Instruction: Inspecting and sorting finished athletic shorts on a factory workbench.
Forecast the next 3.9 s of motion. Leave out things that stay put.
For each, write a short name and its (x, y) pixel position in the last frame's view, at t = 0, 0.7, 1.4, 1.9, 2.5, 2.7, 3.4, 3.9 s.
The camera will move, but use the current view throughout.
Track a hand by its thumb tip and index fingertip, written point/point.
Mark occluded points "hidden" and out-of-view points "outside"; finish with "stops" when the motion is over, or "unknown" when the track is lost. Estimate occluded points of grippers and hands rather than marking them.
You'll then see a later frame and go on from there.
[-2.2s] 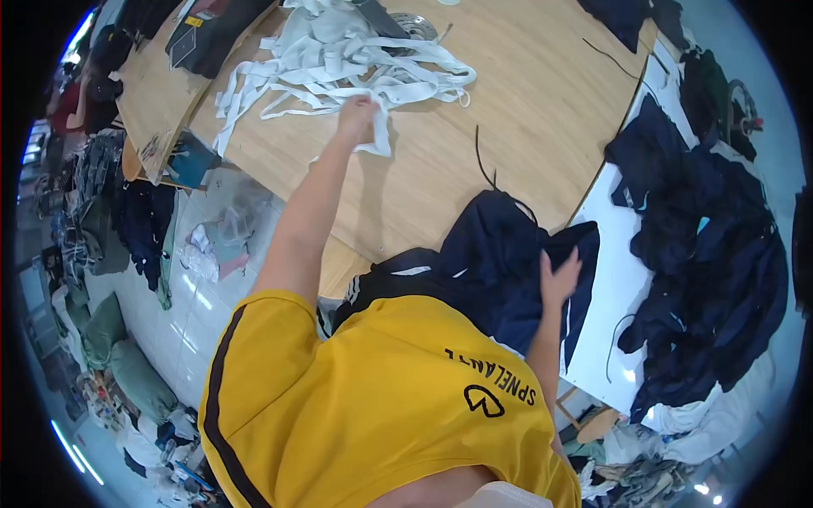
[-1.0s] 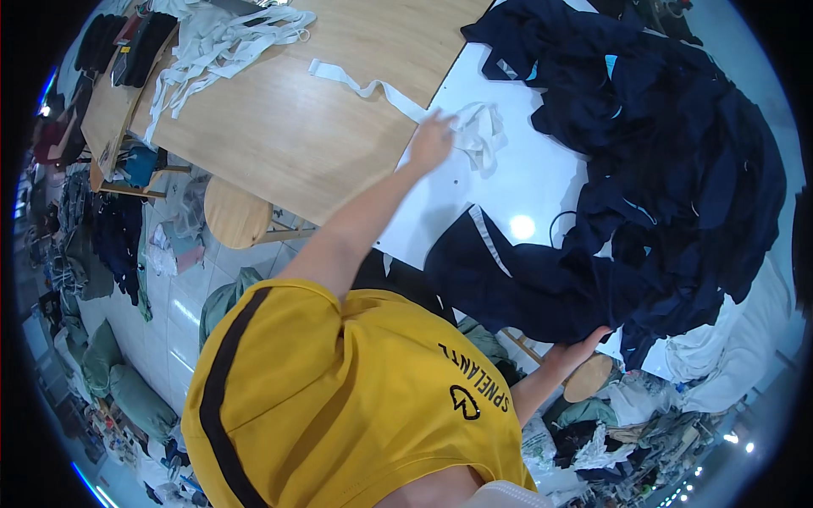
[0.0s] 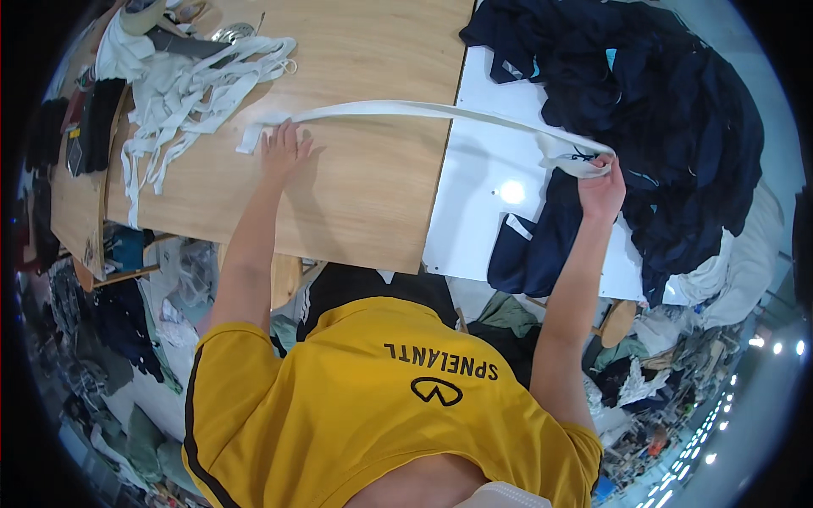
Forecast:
navy shorts with white stripe: (536, 248) (536, 248) (557, 230) (536, 196) (484, 163) (502, 178) (536, 175) (375, 107)
left hand: (308, 142)/(296, 121) (270, 147)/(260, 125) (508, 275)/(549, 203) (530, 240)/(574, 138) (378, 64)/(439, 18) (481, 63)/(489, 5) (430, 226)/(441, 189) (389, 189)/(378, 146)
right hand: (614, 160)/(611, 157) (573, 160)/(608, 140) (581, 272)/(583, 257) (669, 291)/(728, 206) (699, 184)/(703, 167) (513, 305)/(670, 151) (664, 178)/(636, 116) (393, 172)/(410, 129)

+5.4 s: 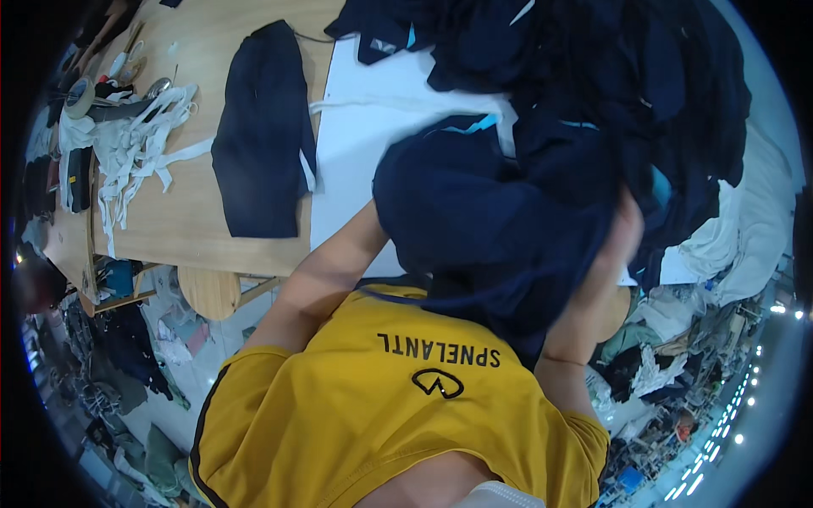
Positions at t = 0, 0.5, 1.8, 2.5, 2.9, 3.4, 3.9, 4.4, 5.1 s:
navy shorts with blue stripe: (495, 210) (450, 205) (423, 204) (412, 194) (421, 214) (406, 205) (413, 210) (421, 213) (382, 219)
left hand: (469, 178)/(469, 141) (419, 229)/(411, 199) (404, 195)/(409, 172) (446, 209)/(450, 185) (409, 227)/(416, 214) (379, 202)/(348, 190) (332, 182)/(332, 167) (377, 231)/(392, 221) (319, 214)/(331, 206)
right hand: (620, 183)/(606, 167) (459, 235)/(490, 215) (431, 193)/(432, 182) (469, 174)/(458, 180) (546, 263)/(539, 257) (405, 219)/(413, 195) (476, 199)/(456, 187) (489, 233)/(469, 185) (423, 274)/(428, 206)

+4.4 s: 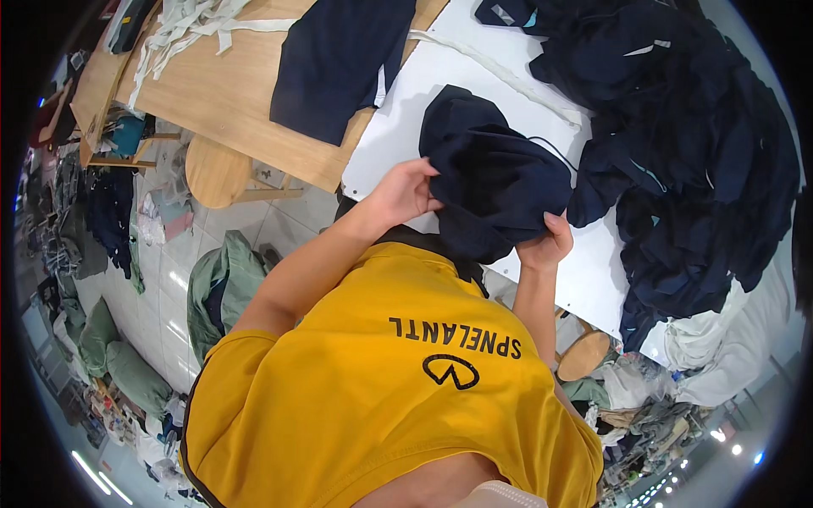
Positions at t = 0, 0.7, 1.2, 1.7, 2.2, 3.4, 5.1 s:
navy shorts with blue stripe: (489, 171) (453, 158) (442, 157) (433, 158) (420, 165) (133, 337) (180, 342)
left hand: (434, 171)/(453, 168) (383, 128)/(397, 127) (358, 121)/(405, 109) (339, 122)/(383, 107) (345, 127)/(377, 115) (126, 378)/(106, 340) (157, 391)/(144, 376)
right hand: (549, 218)/(545, 167) (479, 227)/(511, 163) (468, 230)/(497, 165) (465, 228)/(467, 180) (439, 240)/(422, 216) (338, 162)/(336, 129) unknown

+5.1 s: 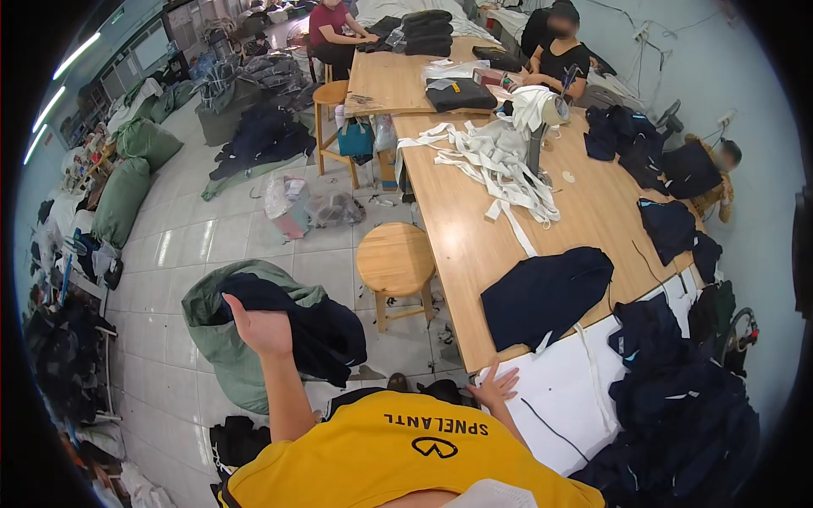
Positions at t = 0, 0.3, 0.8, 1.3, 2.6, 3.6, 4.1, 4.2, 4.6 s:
navy shorts with blue stripe: (311, 324) (304, 305) (306, 315) (308, 308) (380, 281) (458, 338) (471, 248) (473, 217) (501, 173)
left hand: (225, 299)/(239, 279) (228, 295)/(242, 275) (231, 290)/(245, 271) (231, 292)/(246, 272) (272, 243)/(348, 216) (393, 256)/(478, 265) (405, 180)/(480, 190) (431, 183)/(474, 173) (426, 142)/(437, 125)

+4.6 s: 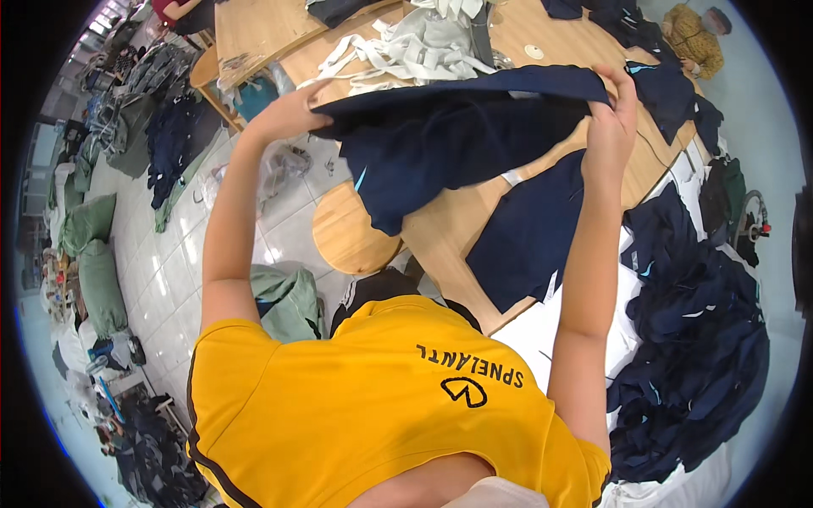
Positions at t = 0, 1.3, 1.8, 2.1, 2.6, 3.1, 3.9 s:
navy shorts with white stripe: (531, 237) (547, 220) (525, 226) (531, 221) (532, 221) (526, 222) (533, 210)
navy shorts with blue stripe: (445, 137) (399, 118) stops
left hand: (317, 113)/(323, 77) (463, 159)/(459, 137) (533, 152)/(530, 130) (574, 182)/(571, 177) (546, 186)/(552, 173) (521, 175)/(529, 161) (516, 159)/(533, 156)
right hand: (587, 97)/(589, 69) (570, 202)/(577, 199) (485, 255)/(510, 243) (537, 244)/(532, 242) (568, 197)/(574, 205) (558, 224)/(572, 217) (551, 219)/(572, 205)

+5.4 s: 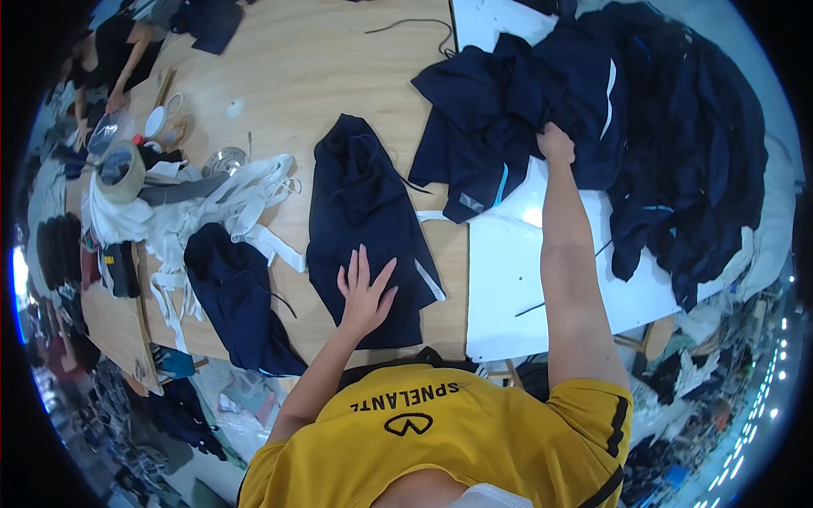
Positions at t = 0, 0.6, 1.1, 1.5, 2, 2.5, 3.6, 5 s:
navy shorts with white stripe: (574, 108) (651, 188) (439, 361) (410, 393) (385, 422) (448, 481) (343, 220) (348, 258)
left hand: (393, 288)/(394, 260) (578, 306)/(535, 171) (353, 295)/(367, 300) (343, 308)/(362, 308) (325, 307)/(347, 300) (416, 448)/(444, 396) (351, 257)/(327, 245) (359, 299)/(320, 279)
right hand: (535, 133)/(546, 125) (782, 234)/(780, 174) (578, 300)/(561, 266) (442, 351)/(457, 329) (400, 392)/(400, 381) (498, 505)/(486, 478) (390, 276)/(415, 244) (419, 269)/(430, 238)

